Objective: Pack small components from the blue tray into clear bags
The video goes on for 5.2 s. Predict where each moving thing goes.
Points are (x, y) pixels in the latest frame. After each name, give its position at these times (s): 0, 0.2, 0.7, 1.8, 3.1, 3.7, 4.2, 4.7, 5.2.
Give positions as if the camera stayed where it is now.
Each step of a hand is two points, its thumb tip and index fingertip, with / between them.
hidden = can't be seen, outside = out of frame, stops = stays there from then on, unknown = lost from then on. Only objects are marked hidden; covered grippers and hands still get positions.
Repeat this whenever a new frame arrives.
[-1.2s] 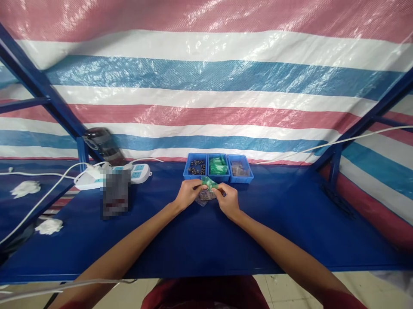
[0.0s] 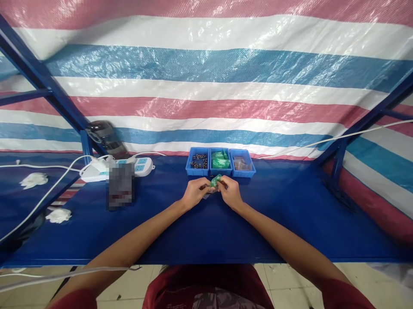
small green plastic bag: (215, 181) (212, 181) (213, 181) (211, 185) (213, 180) (212, 179) (209, 182) (221, 158) (218, 160)
left hand: (215, 187)/(210, 190) (212, 184)/(208, 187) (213, 184)/(211, 185) (214, 191)/(213, 190) (212, 185)/(212, 184) (212, 184)/(208, 187) (212, 185)/(211, 188) (205, 176)/(206, 173) (203, 174)/(204, 174)
right hand: (218, 182)/(218, 187) (218, 182)/(218, 189) (219, 182)/(219, 188) (215, 186)/(215, 188) (216, 185)/(217, 188) (216, 184)/(216, 187) (214, 185)/(213, 187) (228, 161)/(226, 161) (222, 159)/(219, 160)

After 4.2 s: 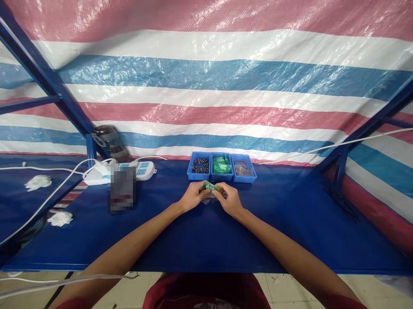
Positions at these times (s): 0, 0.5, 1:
small green plastic bag: (210, 186) (223, 162) (219, 164)
left hand: (213, 189)/(212, 192) (207, 180)/(207, 177) (205, 178)/(205, 178)
right hand: (216, 190)/(215, 191) (229, 165)/(227, 165) (224, 164)/(221, 164)

